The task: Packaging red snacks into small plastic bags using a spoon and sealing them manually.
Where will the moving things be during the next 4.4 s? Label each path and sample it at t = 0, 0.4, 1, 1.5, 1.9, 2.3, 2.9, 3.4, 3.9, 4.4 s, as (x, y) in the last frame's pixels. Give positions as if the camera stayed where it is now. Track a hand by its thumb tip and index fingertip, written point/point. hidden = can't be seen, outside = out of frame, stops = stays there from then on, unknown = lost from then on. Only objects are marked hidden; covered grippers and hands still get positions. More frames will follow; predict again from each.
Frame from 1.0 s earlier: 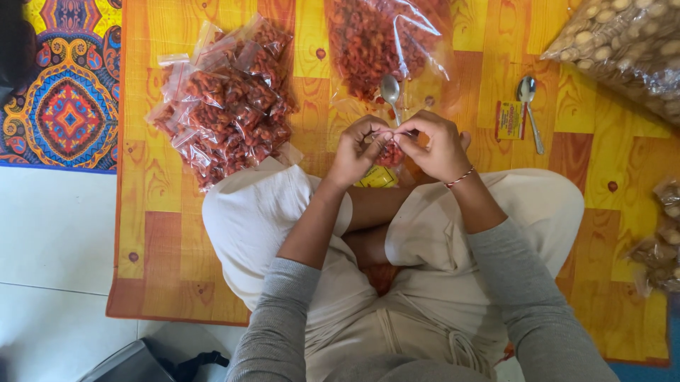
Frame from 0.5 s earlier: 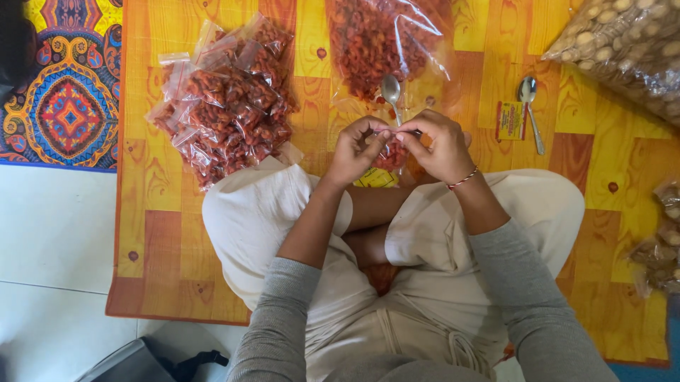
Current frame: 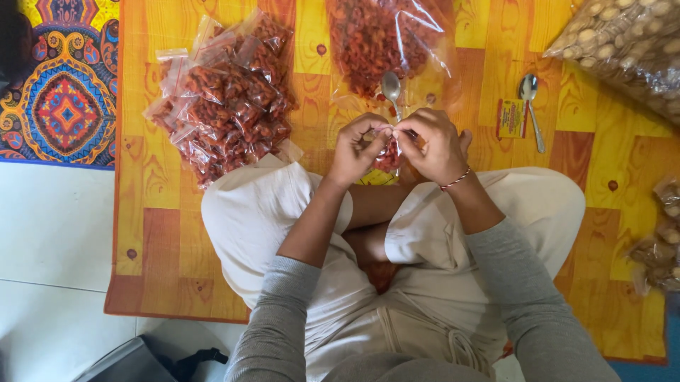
small zip bag of red snacks: (388, 152) (380, 173) (398, 143) (399, 142) (399, 143) (400, 143) (404, 142) (400, 151) stops
left hand: (389, 129)/(392, 126) (393, 140)/(405, 136) (392, 127)/(395, 119) (393, 128)/(396, 122) (393, 130)/(396, 125) (395, 132)/(398, 126) (388, 128)/(394, 127) (383, 126)/(387, 127) (400, 138)/(396, 127) (391, 131)/(390, 137)
right hand: (396, 133)/(395, 133) (387, 158)/(384, 155) (401, 132)/(401, 126) (400, 132)/(401, 126) (401, 130)/(403, 127) (401, 131)/(402, 128) (399, 130)/(403, 131) (415, 126)/(425, 128) (401, 138)/(403, 134) (415, 132)/(416, 128)

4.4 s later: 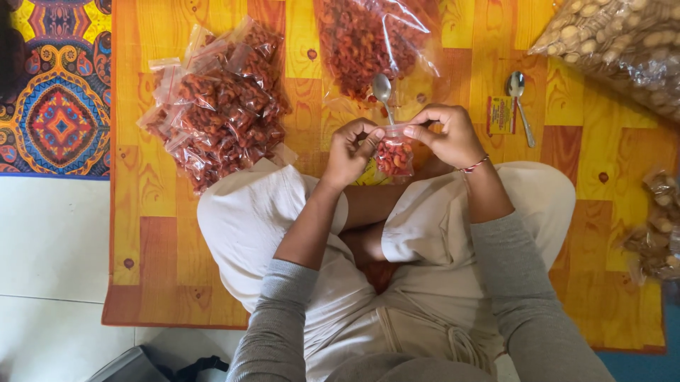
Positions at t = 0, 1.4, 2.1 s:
small zip bag of red snacks: (394, 152) (278, 102) (252, 62)
left hand: (382, 130)/(381, 136) (275, 111)/(265, 105) (246, 74)/(228, 65)
right hand: (406, 131)/(407, 127) (280, 91)/(291, 82) (252, 50)/(252, 41)

